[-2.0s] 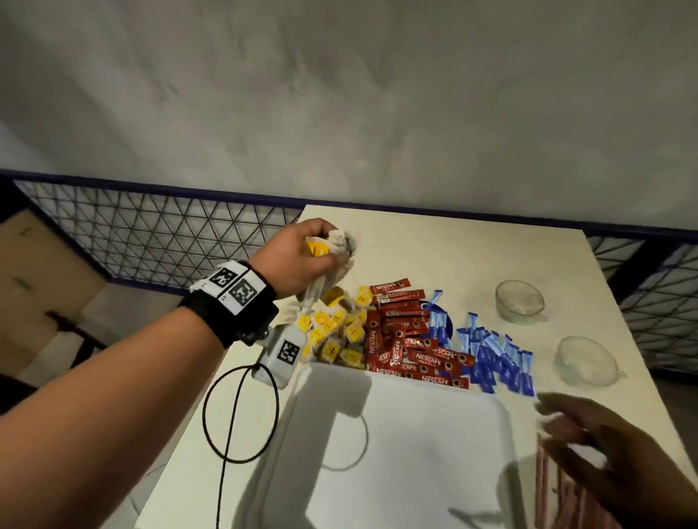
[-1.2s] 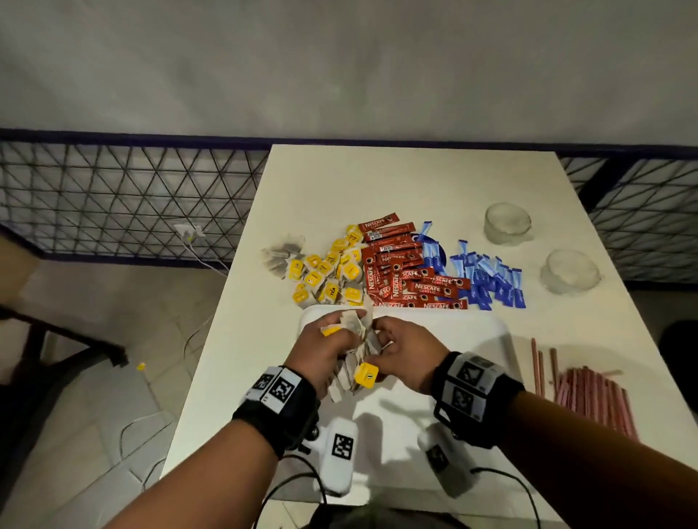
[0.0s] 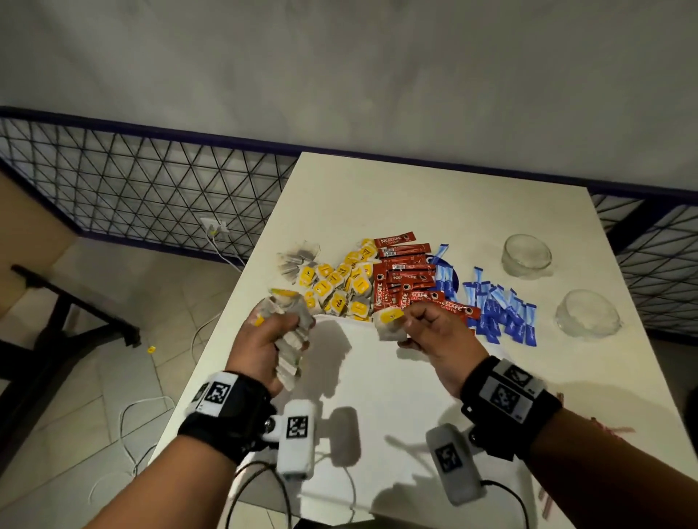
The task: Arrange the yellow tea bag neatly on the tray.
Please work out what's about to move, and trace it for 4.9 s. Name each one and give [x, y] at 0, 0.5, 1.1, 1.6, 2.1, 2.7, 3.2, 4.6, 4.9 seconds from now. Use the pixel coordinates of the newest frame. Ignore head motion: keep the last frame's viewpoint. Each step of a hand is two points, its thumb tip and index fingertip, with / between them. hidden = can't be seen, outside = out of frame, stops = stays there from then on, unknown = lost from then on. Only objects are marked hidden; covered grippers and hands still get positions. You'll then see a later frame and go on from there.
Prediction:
bunch of yellow-tagged tea bags: [285, 333] [323, 343] [329, 333] [265, 348] [272, 380] [268, 380] [257, 363] [279, 361] [279, 366]
yellow-tagged tea bag: [389, 322] [370, 317] [368, 309] [349, 312] [318, 320] stops
yellow-tagged tea bag: hidden hidden hidden hidden hidden hidden [281, 345] [339, 326] [339, 322]
left hand: [305, 322]/[306, 314] [347, 355]/[361, 316] [351, 347]/[361, 313] [284, 363]/[290, 341] [276, 400]/[285, 385] [275, 399]/[291, 378] [271, 377]/[285, 355] [281, 378]/[299, 352] [280, 385]/[298, 359]
right hand: [399, 321]/[395, 325] [382, 309]/[378, 311] [378, 308]/[374, 311] [353, 315]/[358, 314] [320, 318]/[323, 320] [316, 319]/[323, 324] [304, 319]/[301, 322] [348, 328]/[344, 326] [344, 323]/[343, 325]

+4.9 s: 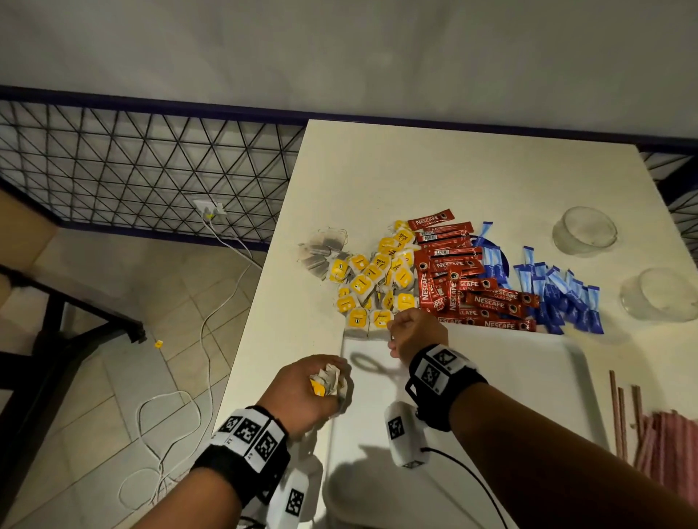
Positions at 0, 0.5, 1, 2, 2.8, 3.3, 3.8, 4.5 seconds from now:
bunch of yellow-tagged tea bags: [328, 384] [316, 379] [364, 374] [393, 377] [346, 390] [327, 396] [336, 380] [381, 378]
yellow-tagged tea bag: hidden hidden [388, 354] [427, 346] [410, 336] [405, 321] stops
left hand: [333, 407]/[350, 373] [329, 391]/[345, 361] [387, 367]/[382, 343] [400, 395]/[416, 358] [354, 409]/[376, 376] [334, 410]/[357, 375] [352, 403]/[369, 367] [400, 368]/[395, 333]
right hand: [389, 322]/[388, 325] [382, 324]/[387, 331] [391, 356]/[387, 343] [432, 334]/[425, 333] [417, 330]/[414, 330] [409, 315]/[414, 318] [403, 317]/[404, 320] [402, 349]/[407, 356]

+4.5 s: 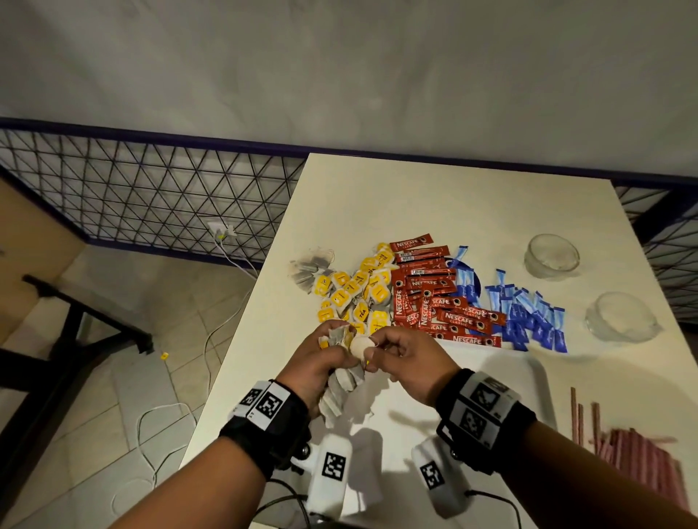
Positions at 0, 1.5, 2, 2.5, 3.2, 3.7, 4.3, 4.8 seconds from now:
bunch of yellow-tagged tea bags: [339, 374] [305, 383] [308, 387] [305, 387] [309, 384] [315, 392] [298, 385] [314, 359]
yellow-tagged tea bag: [362, 347] [401, 339] [377, 343] [375, 342] hidden hidden hidden hidden
yellow-tagged tea bag: hidden hidden hidden hidden [327, 358] [339, 365] [353, 347] [340, 344]
left hand: [355, 365]/[356, 336] [313, 397]/[329, 370] [312, 399]/[332, 374] [311, 397]/[326, 375] [330, 376]/[340, 346] [342, 355]/[352, 353] [314, 346]/[307, 353] [343, 350]/[346, 357]
right hand: [361, 350]/[364, 357] [404, 339]/[405, 339] [383, 339]/[386, 341] [381, 340]/[387, 344] [330, 363]/[319, 338] [342, 364]/[338, 351] [352, 342]/[348, 335] [345, 350]/[346, 349]

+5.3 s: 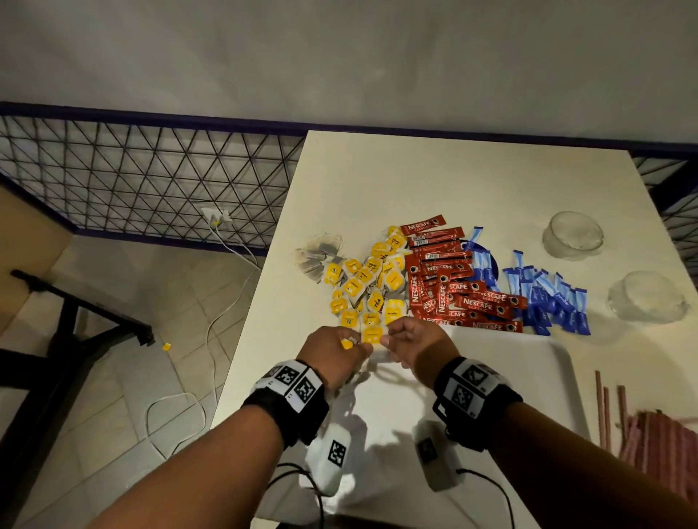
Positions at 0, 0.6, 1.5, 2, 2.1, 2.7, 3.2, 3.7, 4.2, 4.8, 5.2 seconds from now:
bunch of yellow-tagged tea bags: [348, 349] [356, 349] [323, 355] [327, 337] [317, 331] [306, 344] [294, 359] [307, 360] [321, 362] [339, 363] [357, 378]
yellow-tagged tea bag: hidden hidden [345, 311] [342, 320] [338, 317] [347, 327] [344, 336] [343, 332] [349, 320] hidden hidden
yellow-tagged tea bag: hidden hidden hidden hidden hidden hidden hidden hidden hidden [333, 327] [367, 325]
left hand: [372, 340]/[363, 344] [366, 328]/[363, 328] [337, 310]/[337, 311] [349, 330]/[342, 318] [338, 316]/[335, 321] [328, 338]/[331, 335] [315, 352]/[320, 352] [324, 357]/[330, 357] [352, 342]/[352, 333] [366, 339]/[348, 330] [402, 351]/[378, 323]
right hand: [379, 339]/[385, 338] [391, 335]/[403, 331] [349, 319]/[357, 322] [341, 313]/[351, 319] [337, 313]/[347, 310] [346, 317]/[346, 318] [348, 327]/[346, 323] [359, 306]/[366, 311] [369, 339]/[366, 333] [354, 323]/[352, 322] [371, 320]/[376, 320]

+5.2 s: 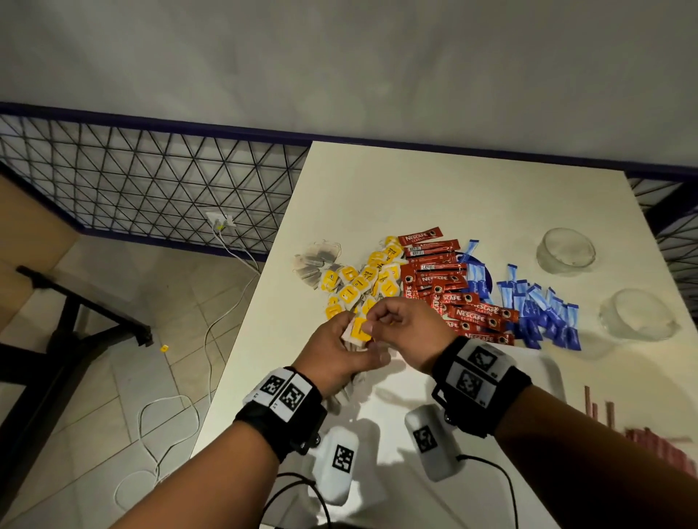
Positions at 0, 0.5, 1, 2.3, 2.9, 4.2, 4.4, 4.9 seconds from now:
bunch of yellow-tagged tea bags: [347, 382] [347, 347] [339, 361] [314, 373] [321, 377] [323, 381] [333, 342] [334, 342]
yellow-tagged tea bag: [359, 330] [384, 338] [384, 329] [387, 348] hidden hidden hidden hidden
yellow-tagged tea bag: hidden hidden hidden hidden [332, 353] [356, 333] [354, 339] [363, 334]
left hand: [391, 357]/[370, 329] [391, 351]/[380, 327] [387, 331]/[384, 320] [336, 369]/[334, 368] [308, 309]/[341, 333] [353, 317]/[346, 343] [365, 339]/[359, 343] [357, 337]/[351, 351]
right hand: [363, 326]/[367, 326] [382, 334]/[391, 332] [385, 324]/[388, 327] [391, 347]/[395, 353] [331, 359]/[343, 360] [360, 339]/[368, 338] [363, 338]/[362, 329] [367, 321]/[367, 323]

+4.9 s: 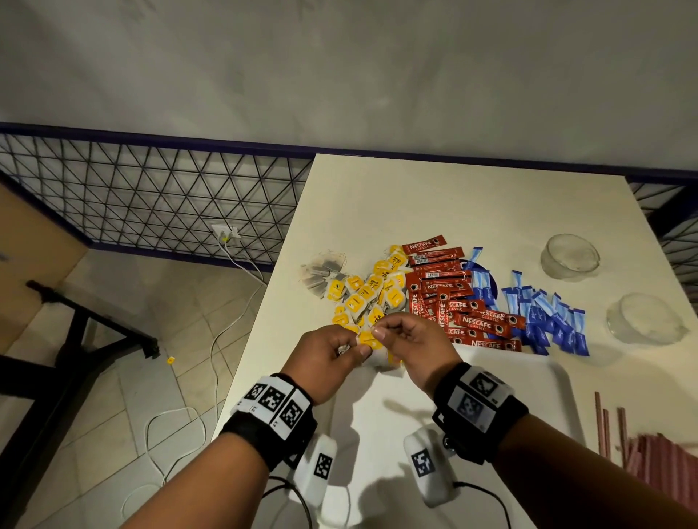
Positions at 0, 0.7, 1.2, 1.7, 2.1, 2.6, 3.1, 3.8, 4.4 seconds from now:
bunch of yellow-tagged tea bags: [342, 351] hidden hidden [335, 381] [326, 354] hidden hidden [325, 363] [360, 342]
yellow-tagged tea bag: hidden hidden hidden [342, 340] [354, 341] [342, 341] [348, 358] stops
left hand: [365, 346]/[359, 360] [368, 354]/[358, 362] [366, 350]/[358, 352] [312, 300]/[349, 327] [365, 362]/[350, 338] [339, 343]/[327, 358] [345, 361]/[332, 372] [314, 310]/[323, 345] [331, 298]/[365, 317]
right hand: [374, 330]/[375, 332] [394, 354]/[407, 355] [393, 350]/[409, 355] [344, 340]/[356, 344] [362, 331]/[366, 322] [356, 328]/[355, 330] [389, 365]/[390, 359] [367, 362]/[375, 355] [359, 351]/[359, 352]

